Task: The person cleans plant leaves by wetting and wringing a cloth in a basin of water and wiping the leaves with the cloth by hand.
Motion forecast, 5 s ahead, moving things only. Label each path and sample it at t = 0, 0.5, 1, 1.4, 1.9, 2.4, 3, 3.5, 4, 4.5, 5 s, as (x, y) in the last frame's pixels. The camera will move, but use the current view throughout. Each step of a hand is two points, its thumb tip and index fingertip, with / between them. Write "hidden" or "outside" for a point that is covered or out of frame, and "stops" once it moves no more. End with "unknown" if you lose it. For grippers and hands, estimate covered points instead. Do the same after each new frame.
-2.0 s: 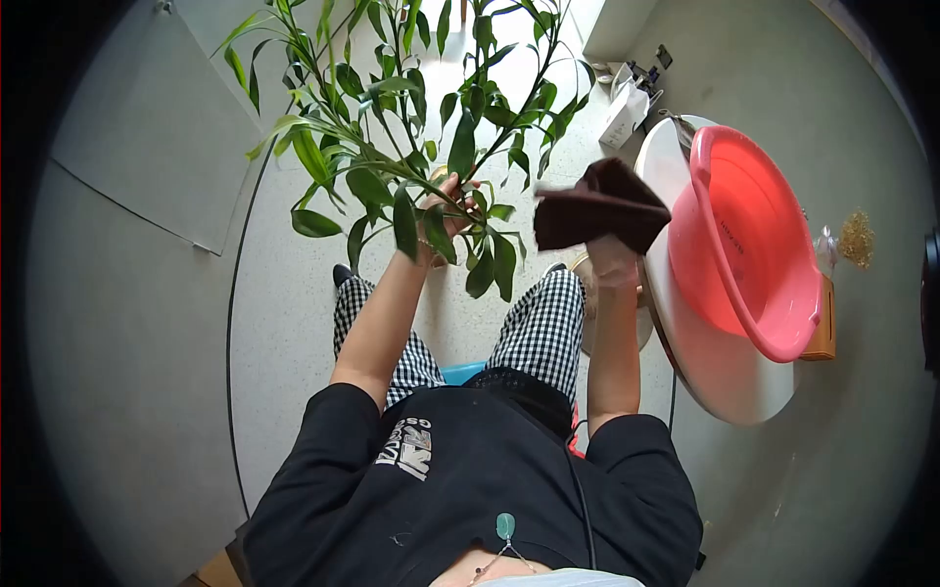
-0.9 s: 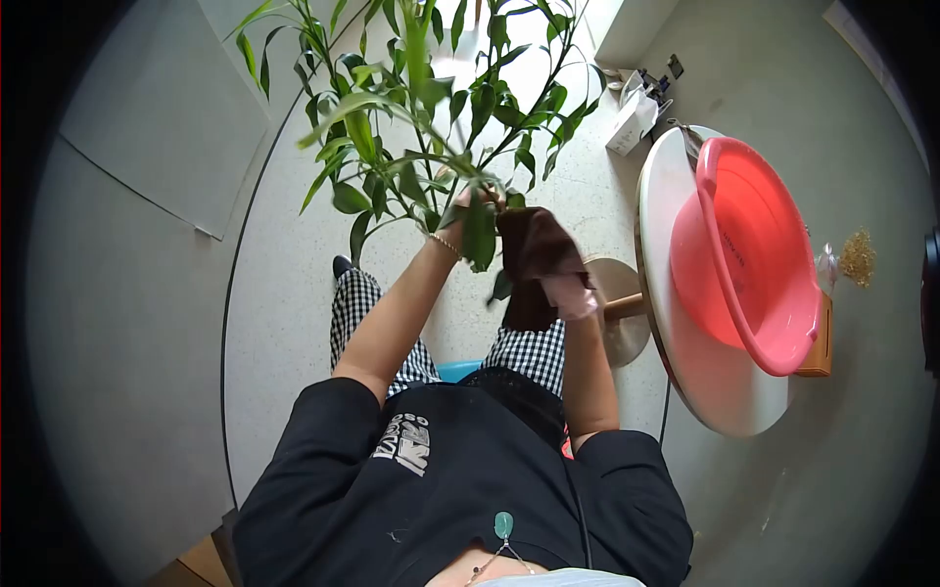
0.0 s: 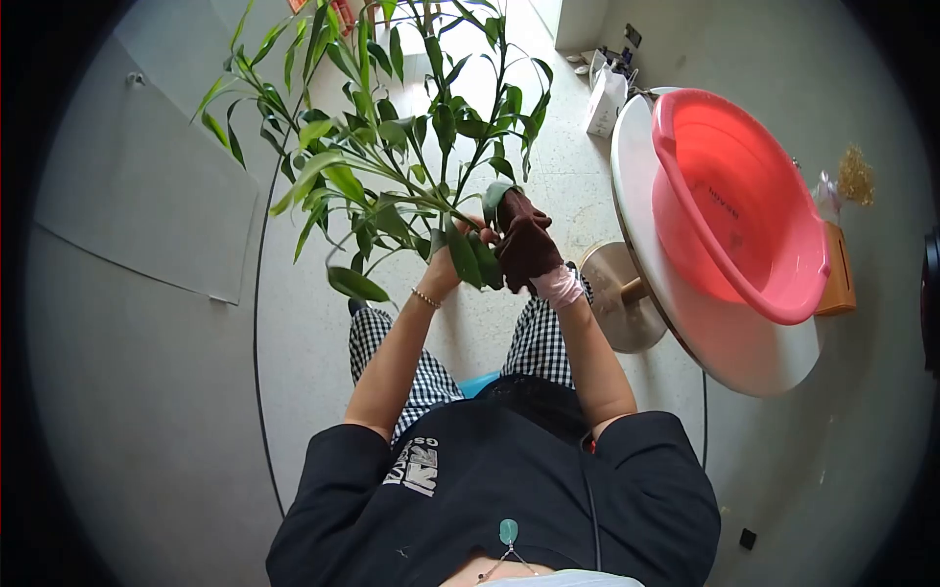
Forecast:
dark brown cloth: (524, 244) (527, 233) (529, 225) (527, 220) (490, 218) (487, 217) (506, 203) (575, 201) (569, 215) (554, 204) (562, 152)
left hand: (484, 238)/(482, 223) (487, 240)/(487, 230) (480, 235)/(480, 208) (486, 173)/(494, 160) (451, 168)/(487, 147) (441, 175)/(484, 159) (447, 170)/(489, 156) (441, 180)/(467, 170) (502, 221)/(513, 216) (520, 211)/(518, 217) (493, 203)/(489, 208)
right hand: (499, 255)/(494, 239) (498, 229)/(503, 230) (505, 220)/(505, 203) (502, 211)/(508, 194) (476, 239)/(469, 213) (481, 228)/(476, 220) (491, 191)/(487, 173) (574, 176)/(563, 169) (551, 203)/(552, 185) (533, 185)/(540, 184) (546, 125)/(553, 130)

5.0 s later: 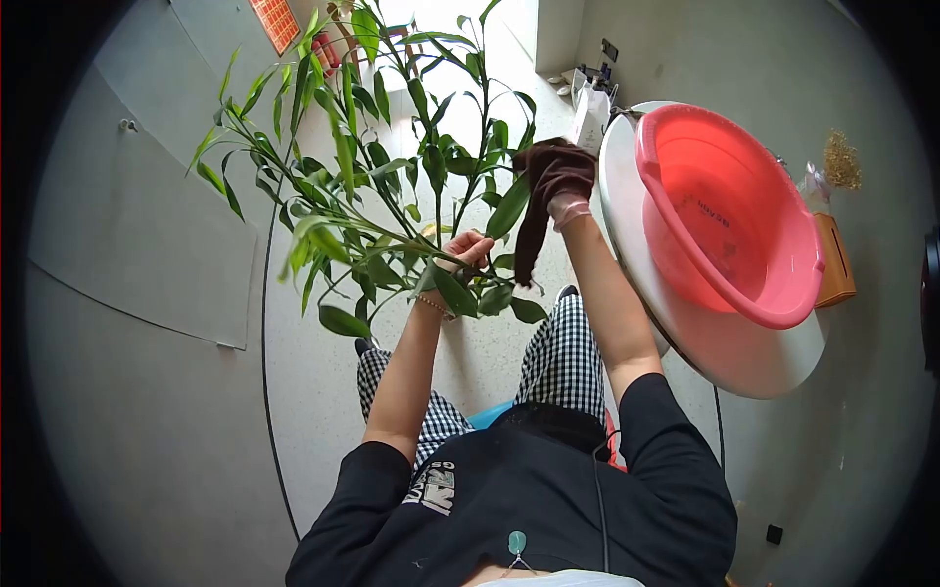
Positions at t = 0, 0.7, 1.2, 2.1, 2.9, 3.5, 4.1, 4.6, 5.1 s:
dark brown cloth: (549, 183) (554, 297) (506, 284) (521, 269) (553, 187) (836, 184) (719, 229) (728, 253) (770, 187)
left hand: (486, 240)/(483, 246) (399, 241)/(409, 244) (422, 259)/(430, 259) (493, 276)/(487, 274) (487, 268)/(479, 253) (480, 230)/(489, 236) (505, 318)/(507, 312) (720, 207)/(723, 187) (767, 191)/(763, 188)
right hand: (531, 158)/(539, 161) (532, 293)/(528, 291) (481, 293)/(484, 267) (493, 265)/(493, 257) (537, 152)/(532, 150) (741, 147)/(744, 132) (712, 211)/(703, 209) (706, 249)/(689, 225) (799, 164)/(782, 164)

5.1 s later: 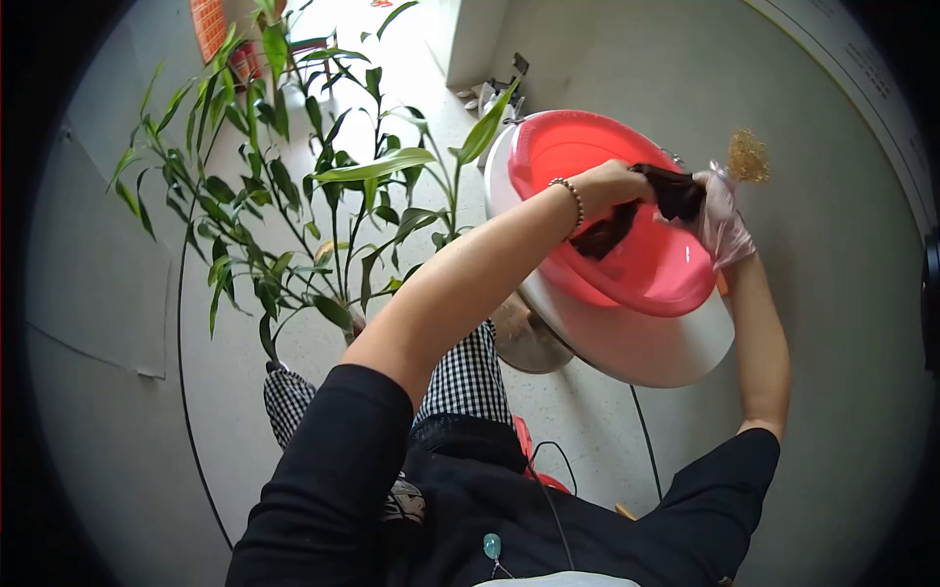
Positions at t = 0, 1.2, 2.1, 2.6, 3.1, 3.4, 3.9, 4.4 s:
dark brown cloth: (658, 195) (625, 236) (626, 214) (374, 337) (382, 364) (386, 369) (421, 370) (441, 351)
left hand: (653, 200)/(650, 197) (647, 178)/(643, 183) (640, 154)/(625, 162) (357, 333)/(359, 307) (381, 361)/(379, 352) (381, 339)/(379, 339) (418, 352)/(407, 351) (439, 269)/(428, 255)
right hand: (691, 172)/(673, 173) (597, 229)/(598, 232) (600, 219)/(606, 217) (377, 364)/(370, 319) (395, 340)/(382, 352) (394, 369)/(385, 368) (414, 358)/(399, 353) (417, 353)/(429, 332)

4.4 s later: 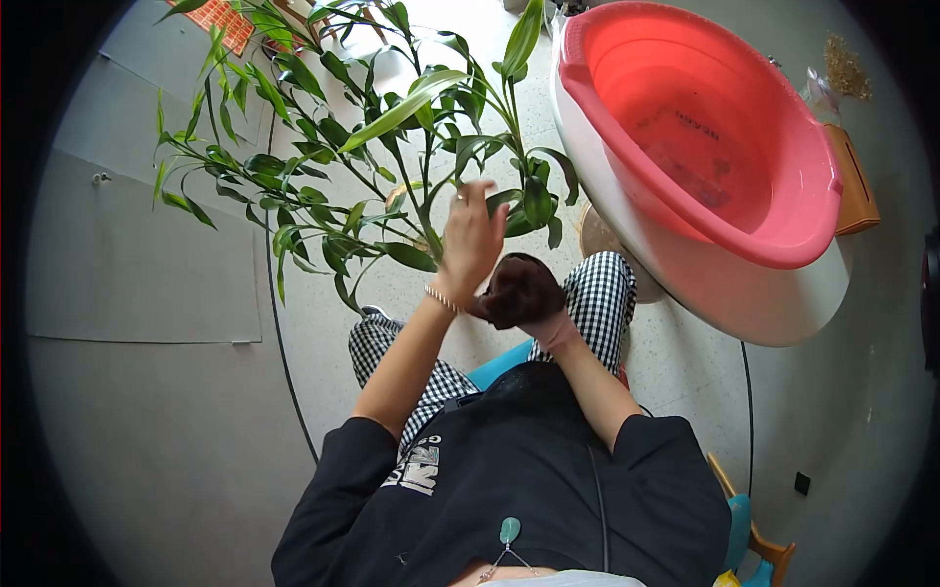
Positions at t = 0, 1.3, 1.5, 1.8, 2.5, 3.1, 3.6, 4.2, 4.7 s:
dark brown cloth: (521, 292) (520, 271) (529, 247) (521, 262) (548, 279) (496, 295) (497, 251) (500, 255) (536, 310)
left hand: (506, 201)/(491, 186) (493, 259)/(480, 238) (487, 260)/(473, 237) (489, 256)/(476, 237) (490, 244)/(491, 225) (442, 210)/(490, 200) (446, 215)/(505, 216) (433, 208)/(495, 201) (475, 212)/(476, 173)
right hand: (495, 295)/(506, 271) (489, 260)/(492, 254) (499, 233)/(494, 235) (493, 252)/(500, 243) (516, 271)/(529, 250) (498, 279)/(499, 262) (494, 247)/(487, 224) (493, 238)/(489, 221) (528, 293)/(510, 285)

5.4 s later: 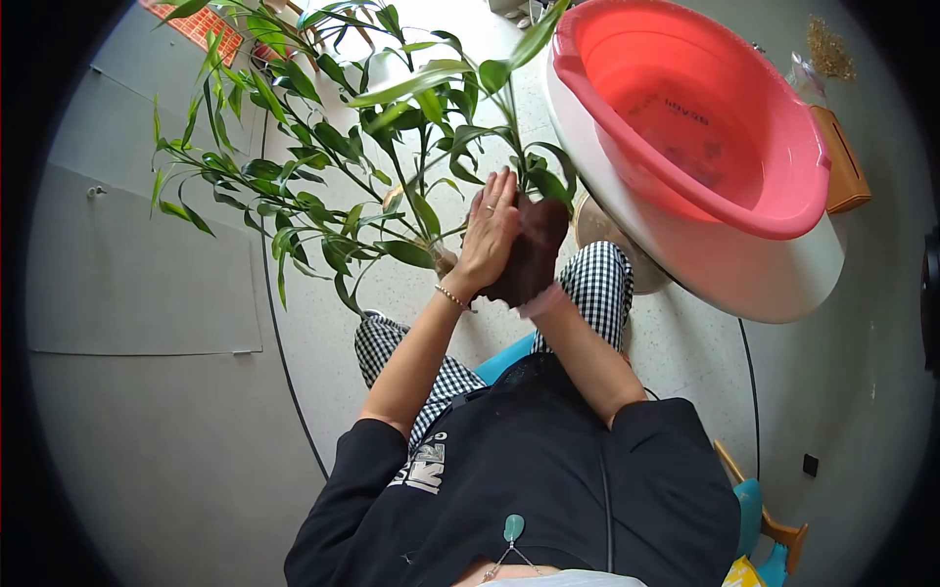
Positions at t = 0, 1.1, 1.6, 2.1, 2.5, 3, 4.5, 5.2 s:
dark brown cloth: (529, 249) (512, 305) (487, 297) (475, 311) (477, 353) (500, 268) (427, 272) (453, 240)
left hand: (517, 214)/(511, 178) (427, 198)/(458, 182) (435, 288)/(435, 278) (503, 338)/(492, 313) (442, 227)/(433, 196) (427, 270)/(428, 238) (328, 243)/(410, 208) (408, 225)/(429, 191)
right hand: (528, 212)/(504, 188) (506, 326)/(495, 299) (511, 282)/(483, 265) (486, 296)/(462, 289) (485, 320)/(462, 328) (537, 251)/(514, 211) (414, 275)/(398, 251) (443, 237)/(445, 202)

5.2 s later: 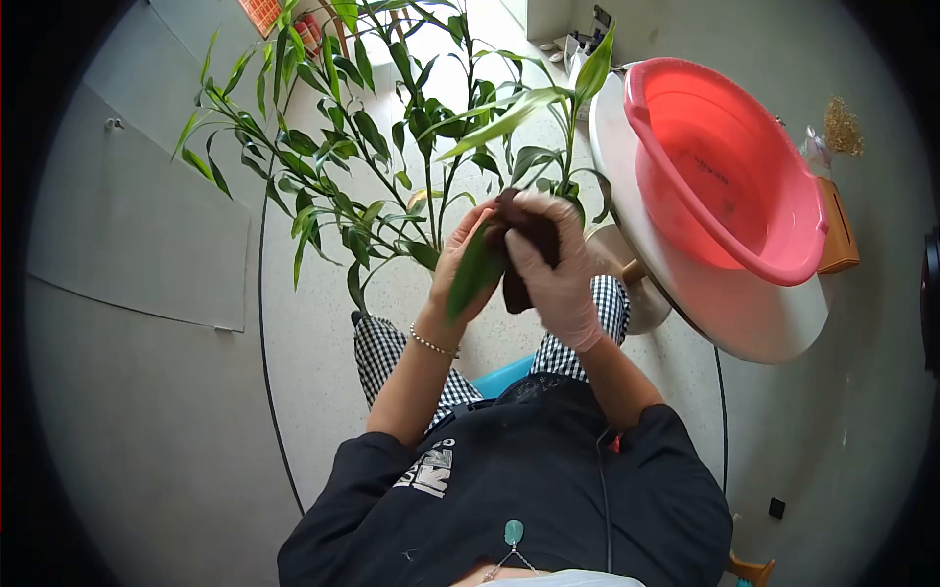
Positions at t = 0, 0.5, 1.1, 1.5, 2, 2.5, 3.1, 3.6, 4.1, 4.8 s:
dark brown cloth: (526, 244) (506, 253) (533, 195) (535, 201) (573, 212) (517, 292) (547, 230) (542, 196) (505, 229) (506, 215)
left hand: (478, 223)/(500, 196) (454, 203)/(503, 176) (441, 209)/(504, 177) (465, 212)/(515, 186) (441, 207)/(486, 183) (527, 161)/(525, 142) (515, 191)/(526, 168) (481, 178)/(531, 169) (477, 180)/(525, 171) (473, 182)/(522, 174)
right hand: (516, 240)/(526, 208) (500, 263)/(507, 232) (522, 210)/(526, 176) (517, 209)/(519, 183) (602, 222)/(599, 198) (535, 270)/(523, 259) (527, 256)/(548, 226) (523, 225)/(529, 210) (508, 250)/(504, 238) (509, 252)/(501, 238)

